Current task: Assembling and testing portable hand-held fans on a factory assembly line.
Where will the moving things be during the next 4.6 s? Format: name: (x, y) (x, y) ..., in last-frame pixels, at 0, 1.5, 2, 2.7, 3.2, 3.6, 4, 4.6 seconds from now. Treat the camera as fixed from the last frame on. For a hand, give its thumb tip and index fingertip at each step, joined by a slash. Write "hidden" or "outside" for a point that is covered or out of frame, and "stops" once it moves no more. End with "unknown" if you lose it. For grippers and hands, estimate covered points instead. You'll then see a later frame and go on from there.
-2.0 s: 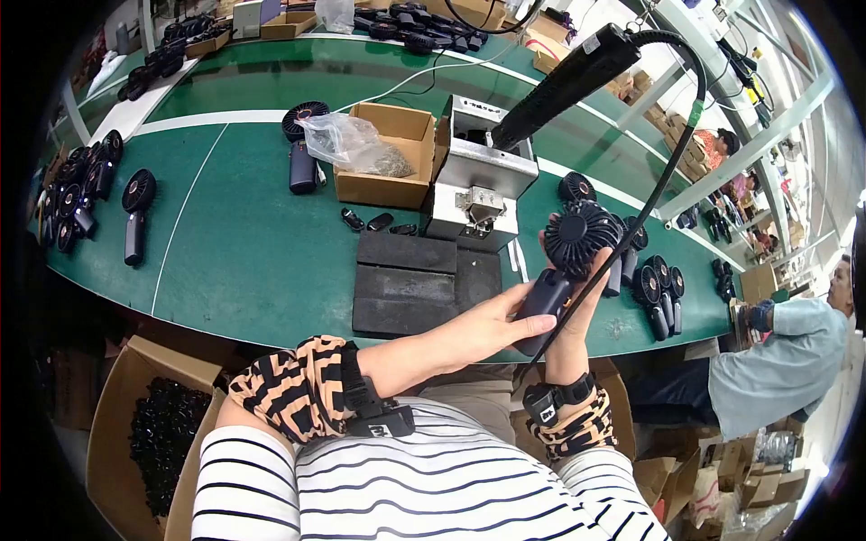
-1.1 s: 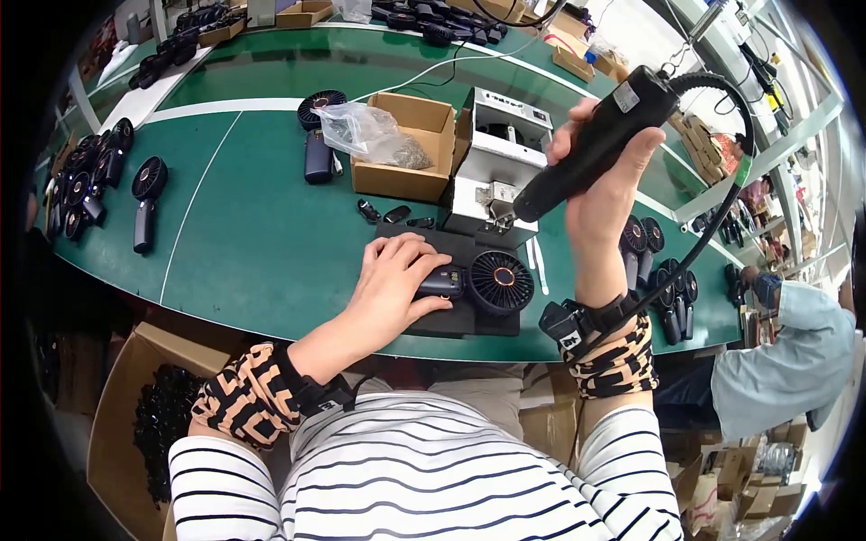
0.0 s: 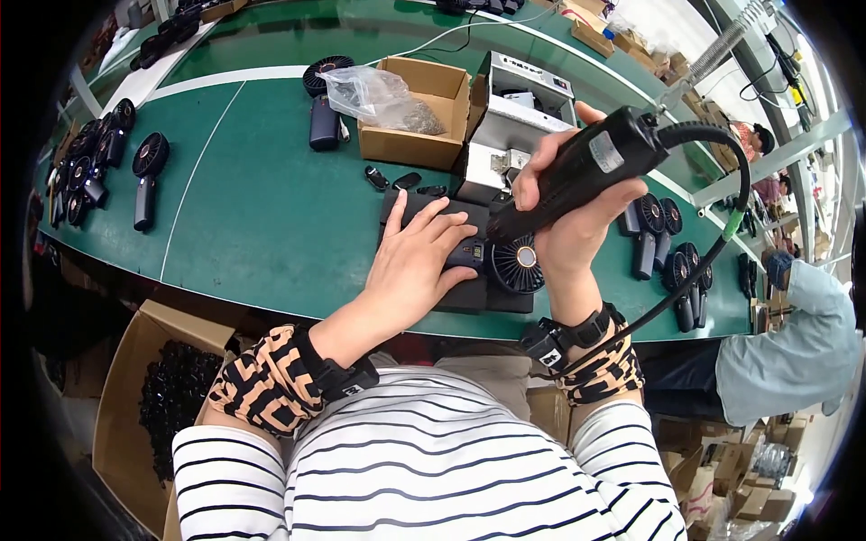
black electric screwdriver: (579, 173) (612, 213) (600, 219) (618, 225) (611, 227) (612, 228) (615, 220) (593, 277)
left hand: (468, 271)/(469, 230) (467, 271)/(469, 228) (471, 277)/(473, 230) (473, 281)/(469, 273) (472, 283)/(467, 275) (473, 282)/(473, 258) (460, 267)/(464, 228) (461, 274)/(472, 224)
right hand: (660, 195)/(573, 100) (686, 267)/(596, 124) (670, 270)/(589, 135) (715, 287)/(622, 127) (698, 288)/(594, 133) (698, 290)/(602, 133) (684, 279)/(606, 131) (656, 327)/(587, 182)

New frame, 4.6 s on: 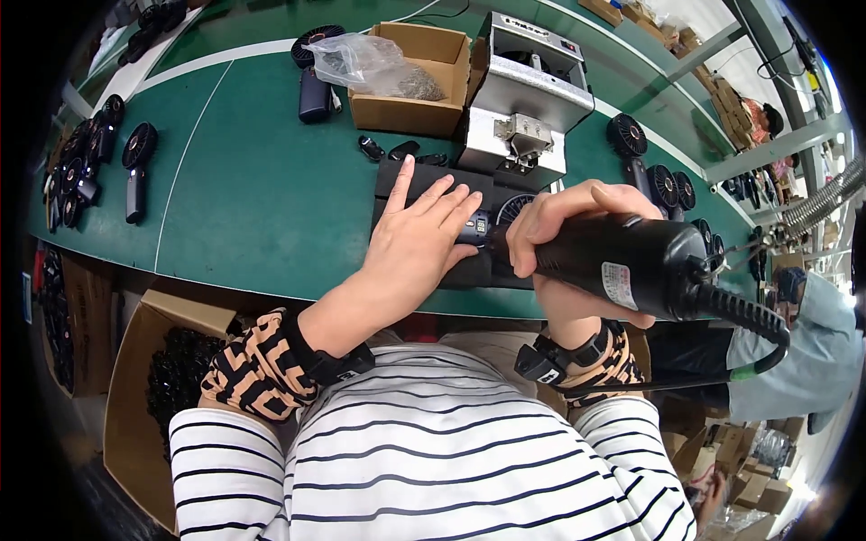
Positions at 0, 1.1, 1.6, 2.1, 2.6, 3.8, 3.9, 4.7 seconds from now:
navy hand-held fan: (490, 226) (192, 135) (168, 161) (184, 165) stops
black electric screwdriver: (609, 260) (621, 49) stops
navy hand-held fan: (694, 269) (694, 269) (694, 269) (685, 261) (590, 240) (554, 223) stops
navy hand-held fan: (706, 256) (706, 256) (706, 256) (706, 256) (706, 256) (659, 235) (659, 237) (643, 243)
left hand: (465, 249)/(476, 196) (196, 163)/(194, 155) (173, 174)/(161, 152) (489, 289)/(505, 278) (601, 273)/(599, 255) (554, 251)/(552, 239) stops
right hand: (678, 322)/(604, 152) (554, 212)/(555, 198) (660, 232)/(668, 223) (674, 283)/(692, 271) (617, 292)/(640, 251) (647, 259)/(647, 240) (646, 259)/(646, 241) (627, 268)/(630, 246)

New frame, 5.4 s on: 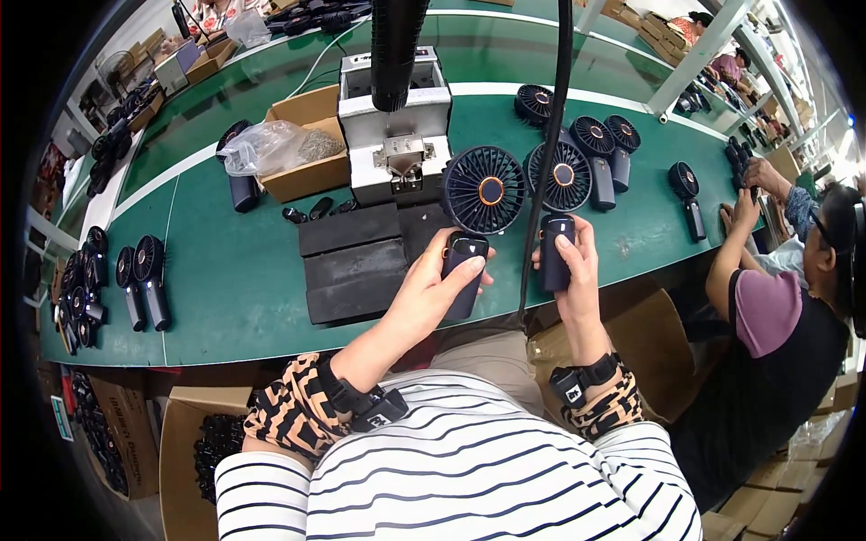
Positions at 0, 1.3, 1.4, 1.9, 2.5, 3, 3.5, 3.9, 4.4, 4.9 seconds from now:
navy hand-held fan: hidden (448, 217) (448, 217) (451, 217) (463, 212) (462, 178) (269, 222) (242, 229) (194, 267) (179, 286)
navy hand-held fan: (558, 208) (549, 214) (548, 216) (546, 217) (549, 215) (531, 231) (349, 261) (299, 263) (235, 293) (211, 303)
navy hand-held fan: (687, 196) (687, 196) (687, 196) (687, 196) (687, 196) (687, 196) (687, 198) (680, 215) (378, 267) (343, 236)
right hand: (559, 237)/(562, 216) (551, 243)/(556, 219) (550, 246)/(556, 221) (548, 247)/(553, 220) (549, 248)/(554, 221) (591, 220)/(581, 212) (675, 212)/(692, 210) (667, 249)/(662, 226) (399, 344)/(393, 293) (352, 290)/(351, 249)

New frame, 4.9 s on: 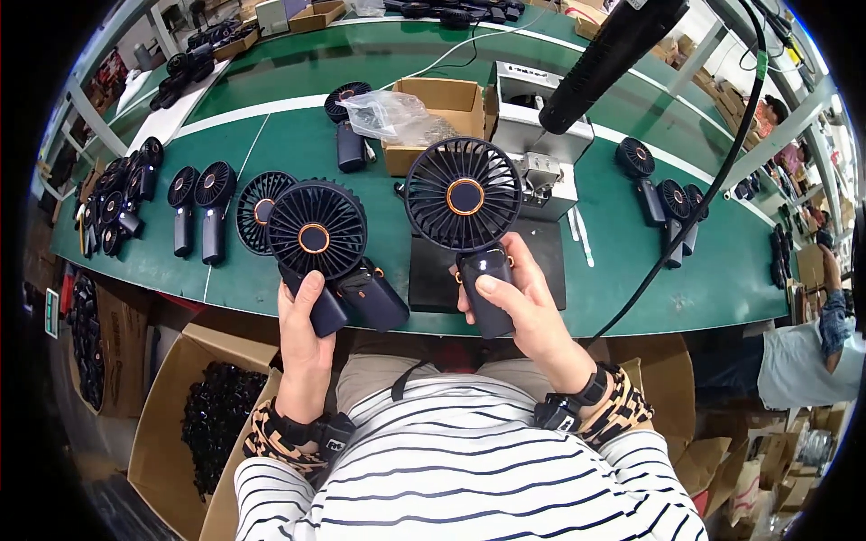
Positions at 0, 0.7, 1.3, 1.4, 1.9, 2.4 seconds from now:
navy hand-held fan: (273, 222) (284, 225) (285, 226) (284, 222) (314, 225) (313, 247)
navy hand-held fan: (318, 252) (324, 249) (325, 248) (326, 245) (379, 172) (389, 176)
navy hand-held fan: (472, 227) (458, 227) (458, 228) (459, 227) (374, 251) (360, 250)
left hand: (315, 270)/(307, 249) (319, 260)/(315, 251) (315, 262)/(318, 249) (318, 260)/(320, 248) (344, 252)/(351, 236) (377, 293)/(349, 250)
right hand: (478, 280)/(475, 241) (464, 269)/(461, 242) (466, 267)/(460, 242) (458, 273)/(456, 244) (386, 308)/(396, 267) (385, 286)/(392, 244)

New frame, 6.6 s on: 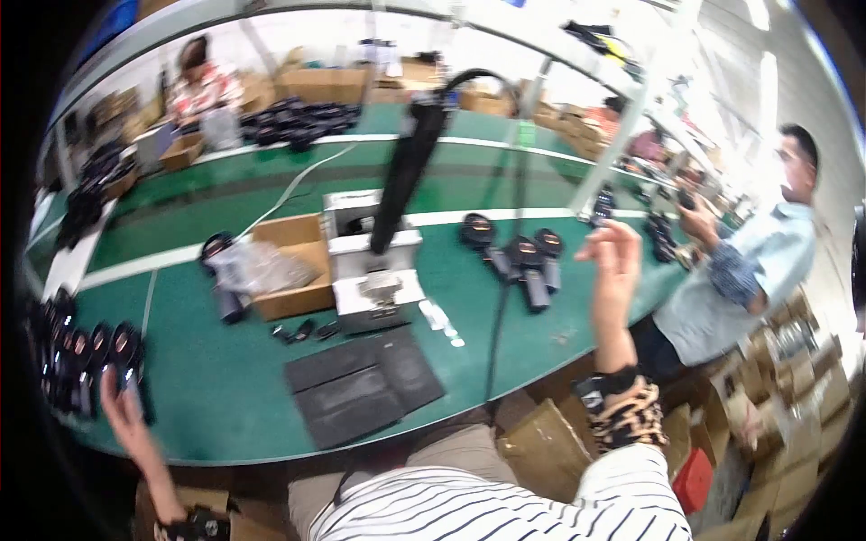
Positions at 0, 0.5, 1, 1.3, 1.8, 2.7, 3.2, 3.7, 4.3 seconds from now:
navy hand-held fan: hidden hidden hidden (652, 259) (635, 294) (517, 442) (332, 355) (353, 362) (313, 343)
left hand: (138, 392)/(120, 367) (235, 388)/(217, 362) (279, 394)/(265, 369) (255, 406)/(249, 383) (263, 406)/(264, 397) (473, 466)/(452, 377) (363, 406)/(334, 372) (347, 414)/(320, 371) (317, 396)/(290, 355)

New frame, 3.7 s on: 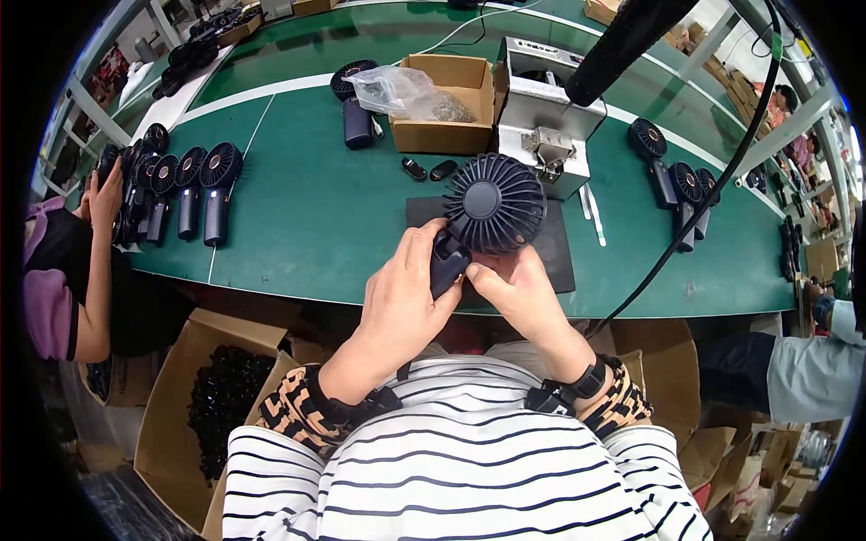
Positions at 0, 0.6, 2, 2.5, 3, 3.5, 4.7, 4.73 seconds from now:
navy hand-held fan: (482, 222) (439, 190) (425, 185) (422, 194) (417, 199) (376, 184) (340, 202) (343, 203)
metal tweezers: (585, 203) (585, 203) (585, 203) (585, 203) (585, 203) (585, 203) (405, 235) (405, 235)
left hand: (453, 281)/(440, 222) (426, 251)/(409, 196) (404, 246)/(385, 194) (404, 249)/(389, 198) (403, 253)/(390, 204) (397, 240)/(379, 197) (404, 231)/(382, 207) (404, 231)/(382, 207)
right hand: (469, 268)/(466, 228) (417, 224)/(407, 205) (414, 229)/(401, 210) (413, 239)/(398, 223) (412, 241)/(400, 224) (444, 228)/(435, 201) (419, 257)/(405, 229) (419, 256)/(404, 229)

